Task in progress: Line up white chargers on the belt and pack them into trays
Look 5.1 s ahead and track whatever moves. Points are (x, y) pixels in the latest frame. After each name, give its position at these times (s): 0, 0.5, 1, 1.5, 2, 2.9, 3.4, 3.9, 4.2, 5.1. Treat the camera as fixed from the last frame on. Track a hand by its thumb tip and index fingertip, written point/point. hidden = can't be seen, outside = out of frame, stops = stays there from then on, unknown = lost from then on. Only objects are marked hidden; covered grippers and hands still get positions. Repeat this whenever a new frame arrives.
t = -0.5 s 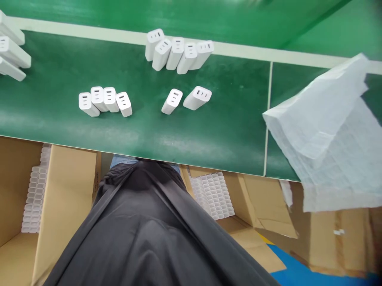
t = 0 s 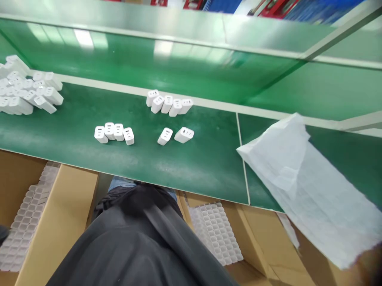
white three-port charger: (184, 135) (184, 135) (182, 137) (176, 137) (179, 136) (177, 135) stops

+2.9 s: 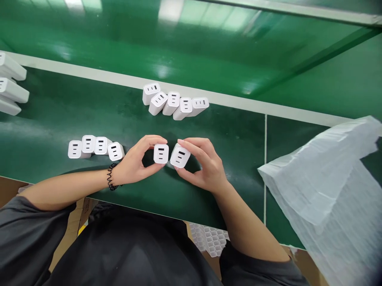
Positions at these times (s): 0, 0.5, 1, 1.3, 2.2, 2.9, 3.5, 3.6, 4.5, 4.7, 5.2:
right hand: (177, 161)/(177, 141) (174, 163)/(177, 144) (173, 162)/(178, 144) (173, 161)/(177, 144) (174, 161)/(177, 144) (175, 160)/(179, 144) (174, 163)/(185, 144) (174, 163)/(186, 144) (175, 163)/(183, 143) stops

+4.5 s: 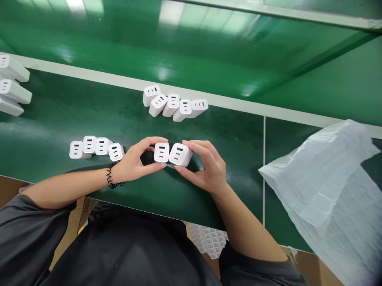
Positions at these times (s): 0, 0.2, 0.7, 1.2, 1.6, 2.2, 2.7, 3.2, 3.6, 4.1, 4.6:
white three-port charger: (161, 153) (161, 153) (162, 154) (163, 154) (162, 157) (159, 161) (161, 161) (158, 158) stops
white three-port charger: (180, 155) (179, 155) (178, 155) (179, 156) (178, 163) (180, 165) (178, 157) (170, 156) stops
white three-port charger: (102, 145) (102, 145) (102, 145) (102, 145) (102, 145) (102, 145) (102, 145) (102, 145) (102, 145) (101, 141) (143, 153)
left hand: (165, 166)/(169, 144) (164, 166)/(169, 143) (164, 167)/(172, 143) (163, 168)/(173, 137) (163, 173)/(175, 144) (163, 176)/(171, 151) (164, 171)/(170, 150) (117, 168)/(125, 139) (93, 155)/(102, 129) (100, 150)/(107, 136) (143, 159)/(148, 140)
right hand: (174, 163)/(182, 144) (174, 163)/(181, 144) (174, 164)/(181, 145) (174, 164)/(182, 145) (170, 170)/(181, 153) (170, 171)/(185, 157) (172, 163)/(177, 143) (165, 164)/(165, 145) stops

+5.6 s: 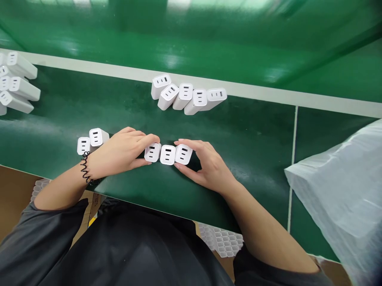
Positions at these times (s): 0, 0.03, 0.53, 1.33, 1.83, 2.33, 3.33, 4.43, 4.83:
white three-port charger: (183, 154) (183, 154) (184, 154) (184, 155) (184, 155) (184, 157) (183, 159) (193, 168) (192, 169)
white three-port charger: (153, 153) (153, 153) (153, 154) (153, 153) (153, 153) (153, 153) (154, 155) (158, 161) (157, 161)
left hand: (152, 159)/(156, 144) (152, 159)/(156, 144) (152, 165)/(155, 146) (151, 163)/(156, 146) (151, 164)/(156, 146) (151, 164)/(156, 146) (160, 170)/(168, 141) (173, 175)/(180, 149) (172, 177)/(177, 149)
right hand: (177, 162)/(177, 143) (177, 162)/(177, 143) (177, 162)/(177, 142) (178, 163)/(177, 144) (177, 166)/(178, 143) (180, 165)/(177, 165) (174, 167)/(176, 147) (177, 171)/(195, 149) (176, 173)/(193, 150)

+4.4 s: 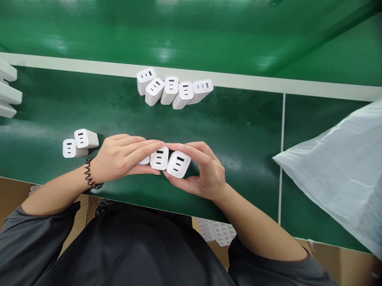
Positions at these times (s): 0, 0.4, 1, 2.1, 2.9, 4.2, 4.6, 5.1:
white three-port charger: (159, 158) (159, 158) (159, 159) (159, 159) (155, 156) (155, 152) (151, 146) (149, 145)
white three-port charger: (178, 164) (178, 164) (177, 163) (177, 161) (171, 154) (173, 154) (172, 145) (171, 144)
white three-port charger: (144, 159) (143, 159) (143, 160) (144, 160) (140, 158) (140, 155) (137, 148) (135, 145)
left hand: (160, 172)/(165, 145) (160, 174)/(163, 146) (159, 173)/(163, 146) (158, 171)/(162, 147) (157, 172)/(154, 146) (155, 161)/(159, 142) (151, 155)/(153, 136) (151, 159)/(152, 130)
right hand: (166, 167)/(176, 145) (164, 169)/(175, 146) (165, 167)/(176, 143) (166, 166)/(175, 143) (163, 167)/(169, 134) (168, 157)/(171, 133) (167, 156)/(172, 126) (173, 151)/(177, 118)

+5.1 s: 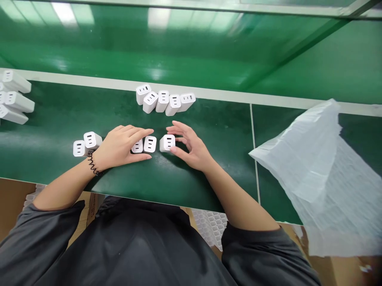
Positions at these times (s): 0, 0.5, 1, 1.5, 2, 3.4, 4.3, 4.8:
left hand: (151, 156)/(151, 132) (147, 152)/(148, 138) (148, 152)/(147, 138) (148, 153)/(146, 138) (148, 153)/(147, 138) (147, 179)/(151, 158) (145, 142)/(140, 142) (145, 143)/(140, 143)
right hand: (169, 149)/(171, 122) (174, 139)/(174, 121) (169, 153)/(169, 125) (169, 152)/(168, 126) (169, 153)/(168, 126) (166, 171)/(159, 142) (177, 144)/(163, 142) (178, 145)/(163, 140)

